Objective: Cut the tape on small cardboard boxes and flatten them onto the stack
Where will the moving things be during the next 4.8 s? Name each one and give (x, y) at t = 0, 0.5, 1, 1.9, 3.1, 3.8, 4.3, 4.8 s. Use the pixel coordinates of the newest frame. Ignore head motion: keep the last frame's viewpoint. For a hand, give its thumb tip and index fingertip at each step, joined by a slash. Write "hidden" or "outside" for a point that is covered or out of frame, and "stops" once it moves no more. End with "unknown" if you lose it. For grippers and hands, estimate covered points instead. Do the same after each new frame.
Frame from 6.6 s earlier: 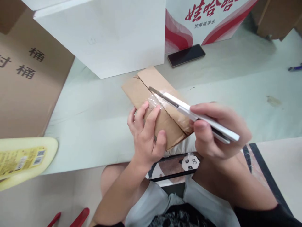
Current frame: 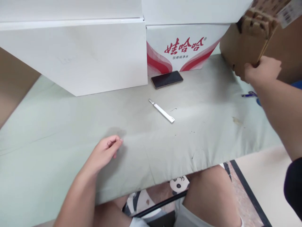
taped brown cardboard box: hidden (257, 39) (231, 41) (234, 63) stops
stack of flattened cardboard: hidden (270, 47) (240, 44) (253, 66) stops
left hand: (124, 140)/(117, 149) (124, 140)/(117, 149) (124, 139)/(117, 148) (119, 139)/(121, 135) (129, 138)/(125, 125) (128, 138)/(124, 125) (127, 139)/(124, 126) (100, 133)/(101, 122)

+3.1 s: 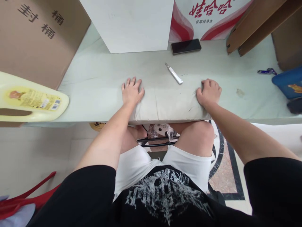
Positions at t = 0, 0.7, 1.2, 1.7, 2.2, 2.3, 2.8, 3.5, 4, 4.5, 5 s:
small brown cardboard box with tabbed flaps: hidden (80, 13) (80, 13) (80, 13) (80, 13) (86, 15) (87, 37) (175, 80) (175, 81) (177, 81) (170, 83)
left hand: (142, 88)/(141, 80) (142, 88)/(140, 80) (141, 89)/(140, 81) (123, 80)/(124, 74) unknown

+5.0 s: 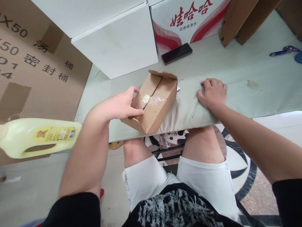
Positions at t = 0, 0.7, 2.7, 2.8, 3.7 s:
small brown cardboard box with tabbed flaps: (153, 104) (154, 108) (152, 112) (147, 116) (153, 105)
left hand: (144, 113)/(140, 96) (136, 113)/(141, 94) (129, 98)/(131, 90) (126, 111)/(130, 105) (135, 113)/(132, 107)
right hand: (200, 91)/(201, 85) (178, 108)/(172, 107) (181, 128)/(175, 114) (171, 133)/(167, 114) (168, 130)/(161, 124)

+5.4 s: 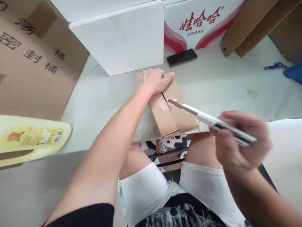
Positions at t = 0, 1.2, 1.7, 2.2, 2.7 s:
white utility knife: hidden (182, 122) (195, 141) (236, 118) (186, 98)
left hand: (174, 73)/(162, 86) (173, 72)/(163, 86) (173, 72)/(163, 87) (172, 72)/(163, 85) (169, 64)/(163, 82)

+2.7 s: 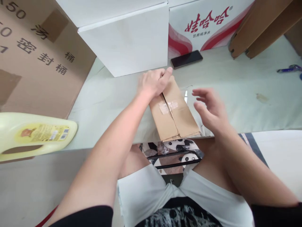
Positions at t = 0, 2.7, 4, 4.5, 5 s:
small brown cardboard box with tabbed flaps: (173, 108) (145, 116) (162, 114) (161, 115) (153, 118)
left hand: (171, 67)/(164, 84) (117, 122)/(117, 123) unknown
right hand: (191, 104)/(187, 93) (188, 104)/(185, 97) (184, 116)/(177, 98) (182, 117)/(173, 99) (182, 125)/(172, 102)

